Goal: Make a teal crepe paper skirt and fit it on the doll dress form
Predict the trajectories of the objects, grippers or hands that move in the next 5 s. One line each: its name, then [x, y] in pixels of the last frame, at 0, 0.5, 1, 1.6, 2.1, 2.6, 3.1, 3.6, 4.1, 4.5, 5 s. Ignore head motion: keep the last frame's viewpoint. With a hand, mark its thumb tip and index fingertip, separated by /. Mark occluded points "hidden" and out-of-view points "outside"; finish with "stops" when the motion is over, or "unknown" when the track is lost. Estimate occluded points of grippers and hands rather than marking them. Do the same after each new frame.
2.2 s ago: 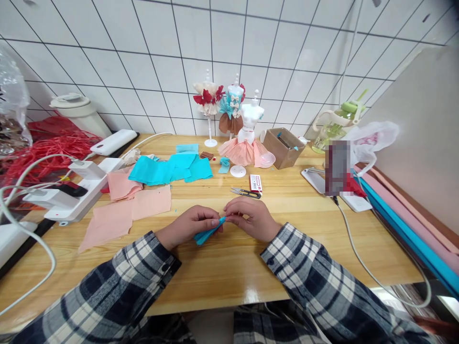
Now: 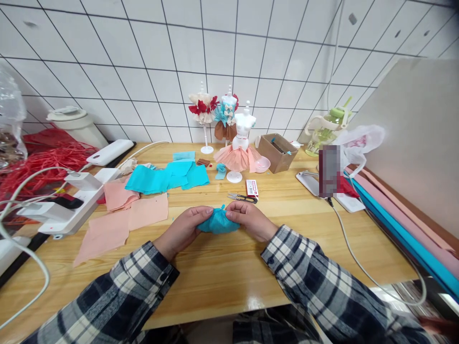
teal crepe paper skirt piece: [218, 222] [214, 225] [220, 212] [222, 213] [222, 209] [223, 216] [219, 213] [218, 213] [209, 201] [210, 197] [205, 201]
left hand: [215, 211]/[218, 219] [212, 206]/[211, 218] [223, 227]/[226, 203] [212, 208]/[217, 208] [210, 206]/[214, 204] [216, 219]/[217, 215] [213, 224]/[216, 225] [210, 223]/[213, 228] [213, 217]/[209, 194] [214, 221]/[220, 214] [219, 227]/[226, 225]
right hand: [225, 214]/[227, 215] [223, 215]/[225, 216] [234, 200]/[235, 201] [231, 203]/[233, 203] [232, 204]/[229, 197] [225, 220]/[221, 207] [223, 226]/[220, 221] [225, 227]/[220, 224] [274, 185]/[271, 184] [256, 195]/[259, 203] [254, 194]/[258, 202]

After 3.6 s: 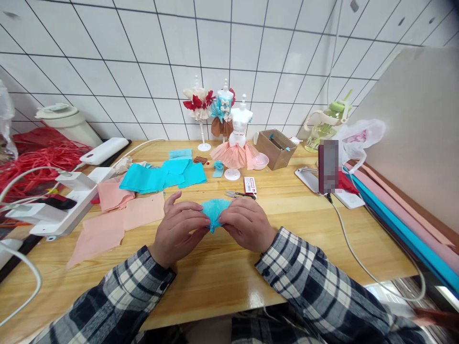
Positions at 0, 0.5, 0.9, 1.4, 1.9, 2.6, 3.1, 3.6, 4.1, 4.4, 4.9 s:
teal crepe paper skirt piece: [214, 212] [205, 199] [207, 194] [201, 197] stops
black thread snips: [240, 195] [240, 195] [240, 195] [240, 195] [250, 197] [253, 198] [252, 200] [251, 201] [249, 201] [236, 193] [236, 193]
left hand: [207, 222]/[209, 227] [210, 215]/[206, 193] [210, 220]/[217, 213] [215, 226]/[223, 224] [244, 205]/[249, 190] [250, 202]/[254, 195] [249, 201]/[253, 194] [245, 202]/[251, 195] [245, 200]/[253, 186] [224, 198]/[228, 209] [218, 203]/[223, 210]
right hand: [221, 226]/[216, 224] [272, 182]/[269, 181] [254, 193]/[257, 200] [252, 191]/[256, 199] [253, 192]/[254, 200] [255, 196]/[256, 200] [255, 196]/[255, 198] [248, 203]/[245, 205] [260, 193]/[264, 174] [248, 202]/[235, 191] [232, 210]/[214, 205]

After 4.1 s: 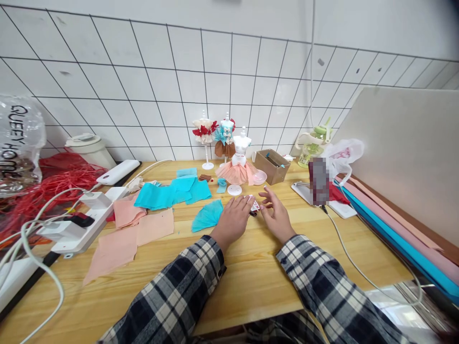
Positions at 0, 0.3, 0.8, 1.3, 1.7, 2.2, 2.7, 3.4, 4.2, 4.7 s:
black thread snips: [252, 212] [243, 205] stops
small white tape strip: hidden hidden hidden hidden hidden hidden hidden [222, 214] [228, 221] [229, 227]
left hand: [248, 213]/[254, 199] [230, 211]/[234, 222] [225, 216]/[229, 222] [224, 216]/[229, 221] [223, 219]/[227, 227] [226, 217]/[228, 223] [225, 216]/[227, 223] [221, 215]/[226, 221] [226, 222]/[228, 230] [229, 228]/[228, 239]
right hand: [262, 206]/[264, 189] [251, 214]/[240, 204] [237, 222]/[222, 218] [238, 221]/[221, 213] [236, 218]/[227, 208] [235, 225]/[222, 214] [237, 225]/[221, 215] [233, 230]/[219, 213] [232, 222]/[231, 220] [232, 226]/[231, 228]

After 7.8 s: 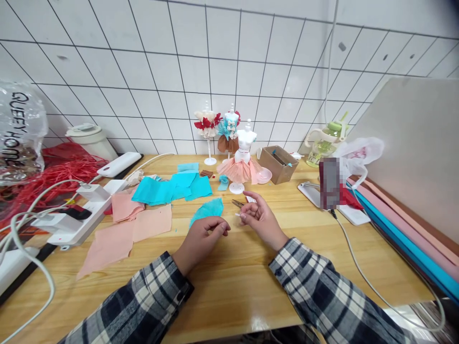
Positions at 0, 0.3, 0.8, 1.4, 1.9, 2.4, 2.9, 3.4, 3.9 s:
teal crepe paper skirt piece: [208, 209] [209, 212] [209, 213] [217, 214] [210, 213] [208, 213] stops
small white tape strip: [239, 215] [271, 189] [273, 205] [273, 205] hidden hidden hidden hidden hidden
left hand: [225, 224]/[227, 234] [209, 224]/[212, 226] [209, 229]/[213, 224] [213, 225]/[213, 225] [210, 226]/[211, 227] stops
right hand: [241, 215]/[245, 194] [273, 192]/[279, 181] [278, 192]/[283, 183] [232, 231]/[229, 219] [276, 206]/[283, 184] [278, 204]/[277, 195] [278, 203]/[278, 180] [279, 204]/[279, 189] [286, 165]/[289, 151]

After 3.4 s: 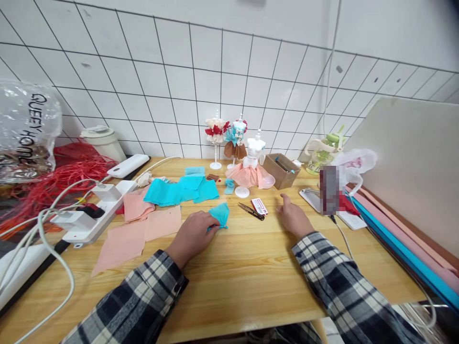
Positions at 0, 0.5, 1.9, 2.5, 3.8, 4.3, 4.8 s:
teal crepe paper skirt piece: [220, 214] [220, 215] [233, 221] [232, 213] [230, 219] [230, 231] [231, 234]
small cardboard box: [281, 171] [278, 171] [288, 183] stops
left hand: [218, 227]/[219, 229] [218, 227]/[218, 229] [222, 224]/[224, 226] [223, 225]/[228, 226] [227, 232]/[231, 236] [227, 234]/[229, 234] [232, 234]/[232, 234]
right hand: [283, 208]/[283, 194] [290, 171]/[292, 158] [240, 234]/[240, 202] [241, 232]/[238, 228] [235, 236]/[235, 237] [239, 234]/[236, 219] [235, 235]/[236, 234]

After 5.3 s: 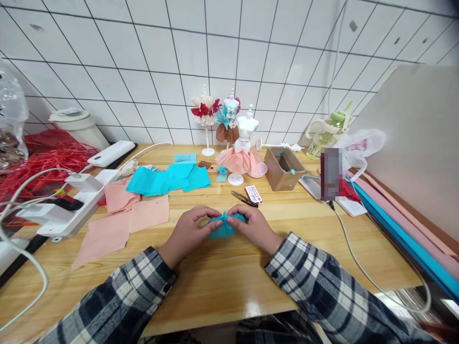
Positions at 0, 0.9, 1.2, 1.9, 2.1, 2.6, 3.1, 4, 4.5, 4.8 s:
teal crepe paper skirt piece: [224, 226] [221, 229] [219, 227] [225, 211] [224, 212] [219, 220] [223, 219] [225, 220] [249, 194] [253, 192]
left hand: [221, 222]/[220, 218] [217, 212]/[215, 208] [216, 211]/[216, 206] [214, 222]/[214, 220] [214, 222]/[216, 221] [216, 225]/[217, 212] [221, 220]/[216, 216] [226, 235]/[226, 208] [233, 193]/[239, 188] [231, 190]/[237, 185]
right hand: [227, 220]/[227, 220] [227, 215]/[225, 213] [227, 218]/[227, 218] [233, 227]/[227, 221] [232, 228]/[223, 223] [228, 227]/[223, 217] [228, 219]/[227, 203] [236, 208]/[233, 211] [257, 192]/[253, 190] [262, 189]/[259, 187]

